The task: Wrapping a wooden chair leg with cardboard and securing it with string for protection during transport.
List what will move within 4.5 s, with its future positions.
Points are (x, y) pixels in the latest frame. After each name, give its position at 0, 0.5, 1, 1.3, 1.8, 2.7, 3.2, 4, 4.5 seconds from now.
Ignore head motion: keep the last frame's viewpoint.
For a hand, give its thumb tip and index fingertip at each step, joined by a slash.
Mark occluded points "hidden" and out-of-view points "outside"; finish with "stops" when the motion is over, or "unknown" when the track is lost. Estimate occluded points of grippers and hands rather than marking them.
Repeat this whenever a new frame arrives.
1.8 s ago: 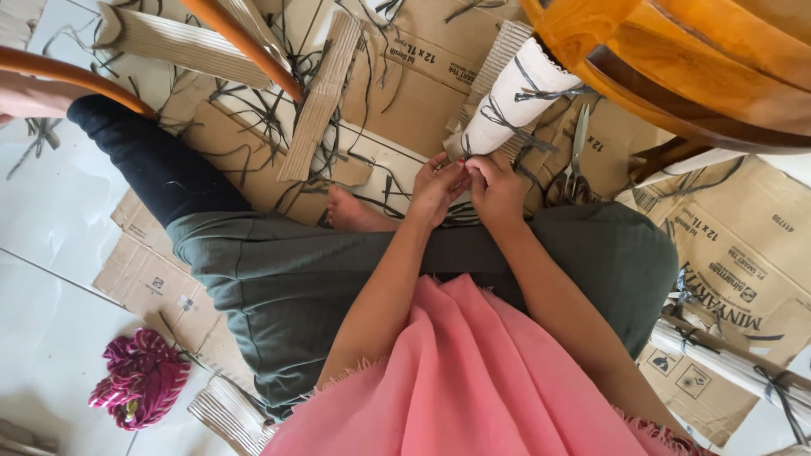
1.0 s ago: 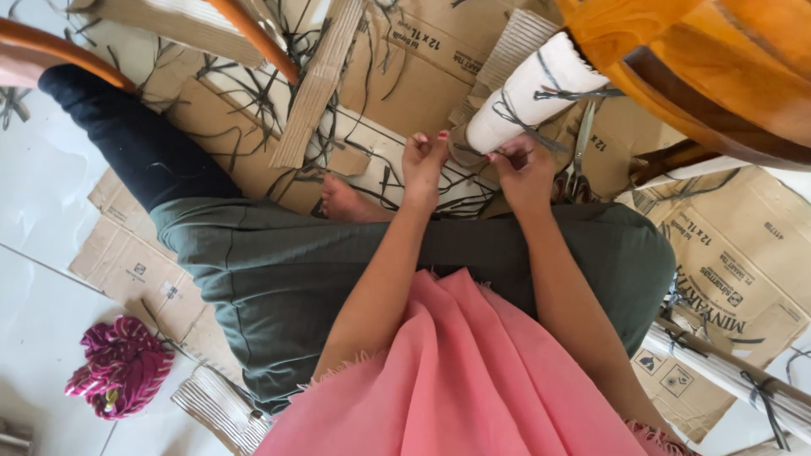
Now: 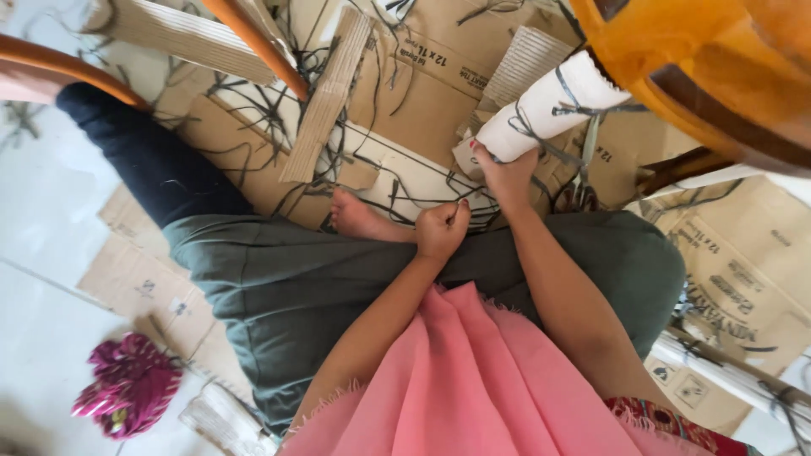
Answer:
round wooden chair: (710, 76) (749, 28) (793, 28) outside outside outside outside outside (732, 23)
left hand: (460, 200)/(451, 229) (474, 218)/(463, 244) (476, 219)/(474, 211) (469, 206)/(469, 199) (522, 135)/(526, 120) outside outside (486, 61)/(469, 8) (470, 132)/(461, 91)
right hand: (469, 151)/(506, 131) (537, 159)/(570, 132) (545, 175)/(583, 149) (611, 168)/(659, 152) (664, 172)/(699, 149) (668, 182)/(717, 169) (662, 140)/(700, 131) (632, 153)/(657, 135) (636, 164)/(684, 158)

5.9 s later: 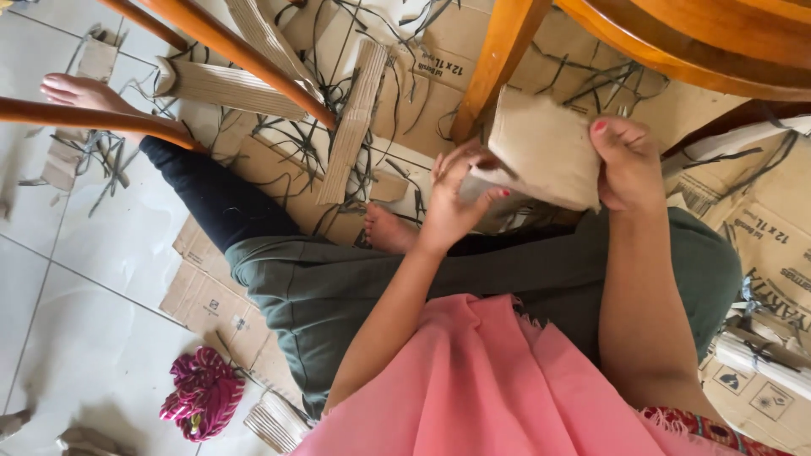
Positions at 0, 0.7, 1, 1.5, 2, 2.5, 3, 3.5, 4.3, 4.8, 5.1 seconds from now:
short corrugated cardboard piece: (542, 149) (463, 172) (437, 219) (383, 214) (386, 155) (374, 152) (388, 126) stops
long curled cardboard sheet: (269, 41) (269, 41) (269, 41) (269, 41) (269, 41) (269, 41) (269, 41) (269, 41) (249, 75) (270, 118) (348, 144)
long corrugated cardboard strip: (234, 89) (234, 89) (234, 89) (234, 89) (234, 89) (234, 89) (234, 89) (234, 89) (259, 119) (284, 130) (323, 154)
left hand: (507, 192)/(488, 160) (433, 178)/(429, 169) (407, 218)/(404, 223) (326, 206)/(329, 197) (325, 201)/(310, 181) (312, 184)/(300, 168) (309, 180)/(299, 163) (278, 187)/(262, 175) (268, 190)/(252, 185) (324, 188)/(324, 183) (366, 221)/(360, 202)
right hand: (598, 126)/(589, 133) (493, 185)/(499, 162) (456, 223)/(458, 198) (388, 228)/(371, 209) (396, 138)/(407, 135) (390, 133)/(400, 140) (386, 148)/(393, 164) (268, 145)/(258, 125) (315, 161)/(323, 167) (349, 207)/(373, 204) (413, 171)/(430, 170)

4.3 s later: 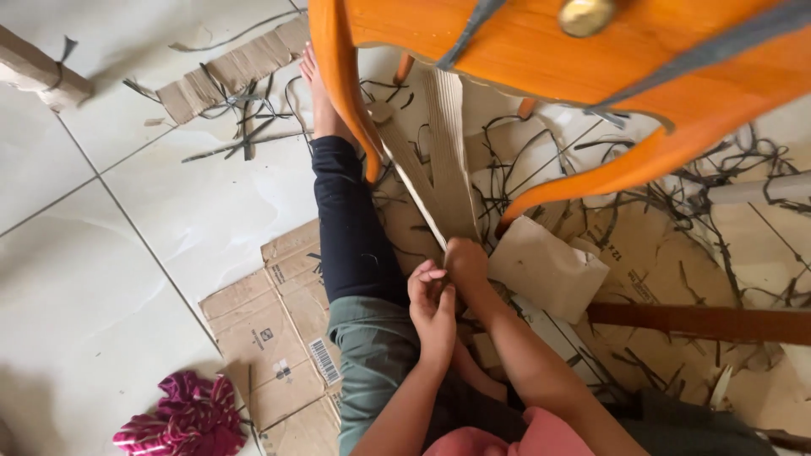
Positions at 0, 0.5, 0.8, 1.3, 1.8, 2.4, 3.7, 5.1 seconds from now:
long curled cardboard sheet: (450, 152) (502, 230) (540, 285) outside (776, 403) (693, 323) (720, 369) (678, 291)
long corrugated cardboard strip: (408, 177) (455, 223) (482, 267) stops
left hand: (449, 286)/(441, 275) (509, 320)/(486, 300) (532, 374)/(530, 349) outside/(697, 403) (772, 412)/(768, 395) (693, 340)/(698, 332) (617, 337)/(625, 311) (570, 325)/(578, 321)
right hand: (453, 253)/(454, 262) (523, 351)/(532, 352) (596, 352)/(593, 348) outside (693, 390)/(716, 378) (631, 343)/(641, 330) (643, 339)/(651, 342) (619, 310)/(638, 293)

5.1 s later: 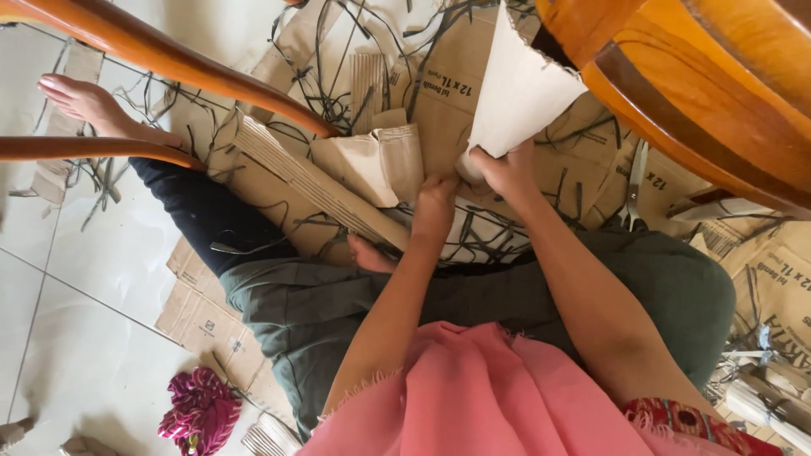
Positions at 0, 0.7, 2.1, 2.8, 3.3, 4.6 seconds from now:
long curled cardboard sheet: (517, 95) (529, 120) (465, 212) (536, 176) (536, 176) (545, 168)
dark string: hidden hidden (481, 239) (534, 235) (489, 226) hidden
left hand: (454, 187)/(458, 180) (421, 219)/(426, 218) (477, 228)/(410, 176) (495, 220)/(464, 195) (510, 238)/(526, 234) (551, 181)/(506, 142)
right hand: (476, 150)/(489, 120) (474, 177)/(490, 143) (487, 246)/(492, 246) (534, 246)/(530, 237) (504, 265)/(493, 217) (669, 212)/(646, 202)

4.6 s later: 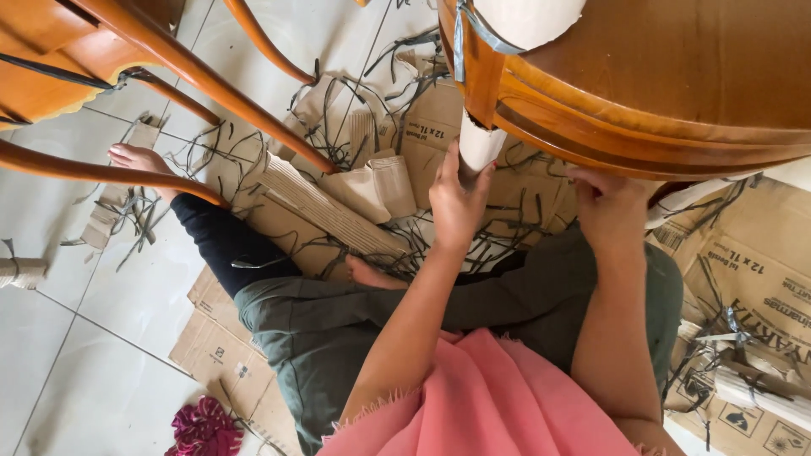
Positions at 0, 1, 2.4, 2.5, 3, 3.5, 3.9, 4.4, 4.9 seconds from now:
long curled cardboard sheet: (479, 146) (475, 150) (477, 122) stops
dark string: hidden hidden (479, 152) (480, 151) (476, 150) (497, 152) (515, 151) (513, 149) (487, 148)
left hand: (493, 166)/(456, 141) (495, 167)/(457, 150) (458, 155)/(444, 124) (454, 154)/(449, 131) (505, 183)/(518, 169) (487, 156)/(493, 152) (499, 151)/(504, 151) (498, 165)/(504, 151) (490, 151)/(496, 155)
right hand: (588, 182)/(568, 175) (544, 143)/(555, 137) (486, 157)/(499, 155) (483, 155)/(495, 149) (480, 168)/(484, 158) (501, 162)/(505, 156) (537, 164)/(535, 171) (479, 189)/(471, 166) (505, 161)/(497, 158)

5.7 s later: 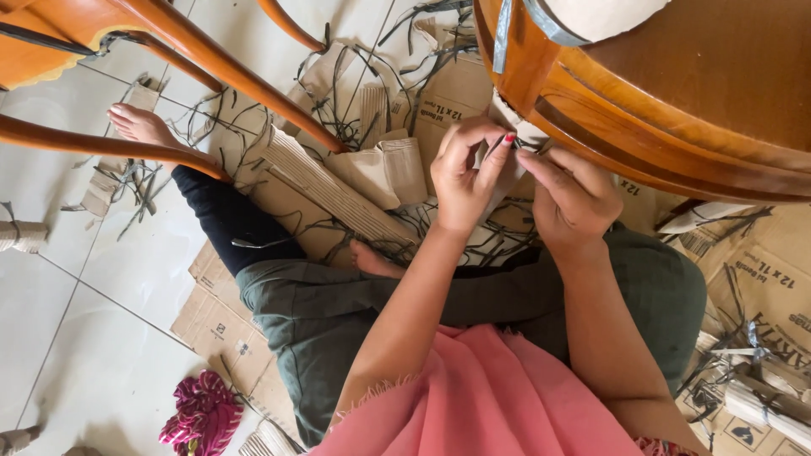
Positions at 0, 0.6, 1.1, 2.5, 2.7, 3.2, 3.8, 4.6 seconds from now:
dark string: (520, 144) (518, 156) (507, 149) (503, 148) (510, 146) (498, 138) (524, 137) (501, 138)
left hand: (507, 135)/(502, 129) (506, 149)/(503, 147) (499, 162)/(485, 134) (462, 106)/(462, 121) (463, 89)/(461, 106) (498, 142)/(484, 126) (512, 142)/(510, 138) (501, 146)/(505, 142)
right hand: (546, 152)/(519, 146) (521, 162)/(506, 160) (527, 150)/(517, 149) (496, 184)/(499, 191) (529, 176)/(527, 184) (515, 159)/(525, 169) (524, 170)/(530, 182) (512, 156)/(509, 157)

